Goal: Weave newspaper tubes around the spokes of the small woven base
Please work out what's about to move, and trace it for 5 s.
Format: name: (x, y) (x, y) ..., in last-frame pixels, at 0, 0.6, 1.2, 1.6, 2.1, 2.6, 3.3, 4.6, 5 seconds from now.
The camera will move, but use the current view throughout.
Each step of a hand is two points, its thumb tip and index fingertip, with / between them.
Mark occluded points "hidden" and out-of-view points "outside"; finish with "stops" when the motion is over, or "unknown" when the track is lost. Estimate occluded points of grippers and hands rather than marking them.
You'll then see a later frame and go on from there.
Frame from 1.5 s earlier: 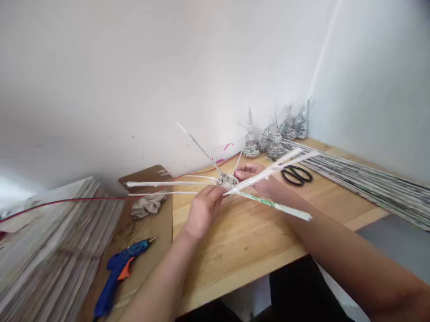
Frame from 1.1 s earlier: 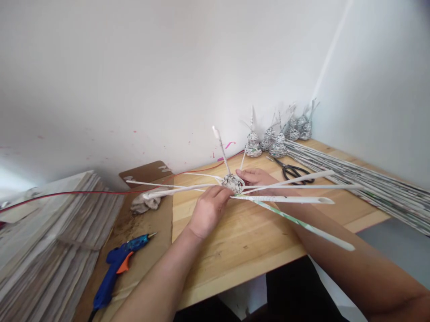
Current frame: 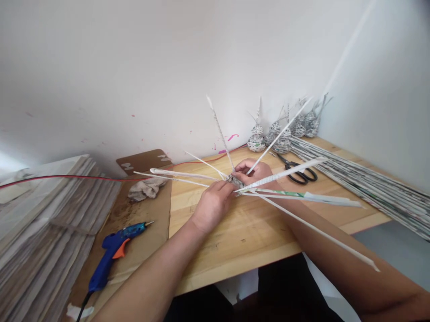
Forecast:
left hand: (233, 192)/(238, 191) (231, 189)/(235, 189) (233, 193)/(237, 195) (235, 194)/(239, 197) (236, 194)/(239, 197) (225, 185)/(226, 187) (221, 183)/(221, 184) (225, 186)/(221, 186) (228, 187)/(223, 186)
right hand: (232, 174)/(236, 174) (233, 173)/(234, 172) (232, 178)/(231, 177) (233, 181)/(233, 180) (232, 183)/(233, 181) (234, 172)/(231, 170) (236, 176)/(231, 174) (232, 189)/(230, 187) (228, 194)/(227, 191)

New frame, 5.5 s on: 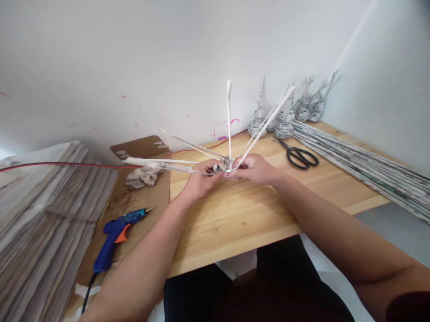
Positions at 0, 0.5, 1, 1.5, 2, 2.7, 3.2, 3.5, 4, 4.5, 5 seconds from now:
right hand: (228, 176)/(233, 178) (230, 175)/(236, 175) (231, 176)/(237, 175) (230, 176)/(235, 175) (231, 175)/(236, 173) (229, 170)/(232, 172) (231, 166)/(236, 169) (230, 168)/(234, 170) (228, 173)/(231, 172) (229, 176)/(230, 171) (229, 177)/(231, 173)

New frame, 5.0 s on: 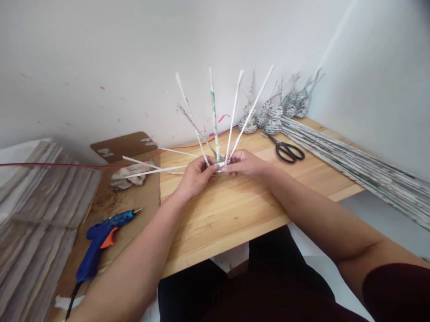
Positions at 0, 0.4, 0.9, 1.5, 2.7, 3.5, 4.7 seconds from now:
blue hot glue gun: (102, 232) (102, 232) (102, 232) (102, 232) (255, 193) (243, 176) (244, 177)
left hand: (224, 167)/(216, 167) (224, 167)/(219, 168) (220, 167)/(217, 168) (217, 164)/(218, 162) (214, 165)/(214, 166) stops
right hand: (221, 173)/(222, 169) (222, 175)/(225, 169) (221, 176)/(220, 169) (216, 177)/(226, 183) (196, 272)/(206, 261) (227, 196)/(230, 193) (227, 195)/(232, 198)

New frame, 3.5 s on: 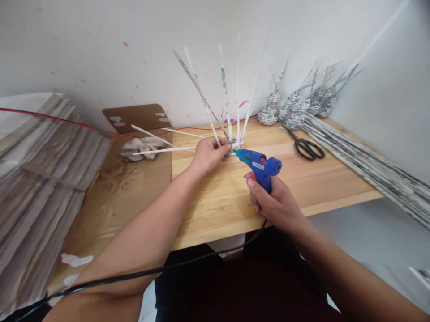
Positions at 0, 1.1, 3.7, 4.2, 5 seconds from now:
small woven newspaper base with spokes: (233, 145) (234, 144) (242, 153) (232, 145) (236, 151)
blue hot glue gun: (261, 165) (261, 166) (94, 210) stops
left hand: (232, 147)/(230, 148) (231, 147)/(230, 149) (239, 155)/(239, 157) (231, 145)/(229, 146) (235, 151)/(227, 151)
right hand: (248, 180)/(247, 179) (247, 179)/(250, 184) outside/(29, 256) (238, 154)/(244, 130) (232, 161)/(232, 154)

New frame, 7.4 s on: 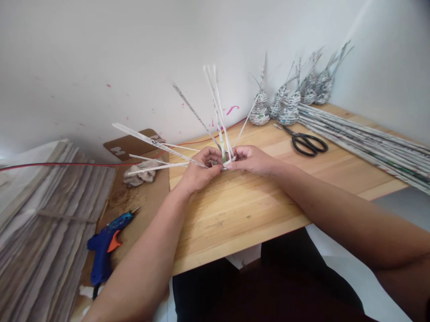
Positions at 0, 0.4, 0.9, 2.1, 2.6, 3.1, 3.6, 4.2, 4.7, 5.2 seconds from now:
right hand: (226, 170)/(227, 162) (224, 167)/(229, 150) (223, 163)/(225, 154) (224, 164)/(228, 162) (224, 167)/(230, 164) (226, 168)/(230, 165) (225, 169)/(233, 166) (227, 169)/(233, 165) (227, 168)/(232, 165) (234, 163)/(231, 152)

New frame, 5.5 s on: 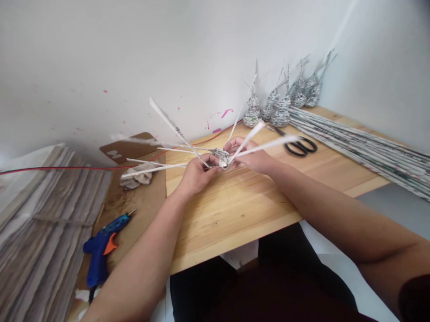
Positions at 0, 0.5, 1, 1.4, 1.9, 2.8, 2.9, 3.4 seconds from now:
small woven newspaper base with spokes: (222, 159) (220, 160) (220, 158) (218, 159) (220, 161) (225, 167) stops
left hand: (224, 169)/(220, 166) (226, 171)/(218, 166) (224, 170)/(216, 166) (223, 169)/(217, 167) (224, 173)/(220, 171) (225, 176)/(224, 176) (226, 177)/(225, 177) (222, 185)/(229, 174)
right hand: (227, 158)/(227, 151) (225, 158)/(226, 156) (231, 159)/(224, 153) (223, 160)/(225, 154) (222, 161)/(229, 149) (224, 158)/(221, 158) (224, 159)/(221, 159) (226, 158)/(224, 158)

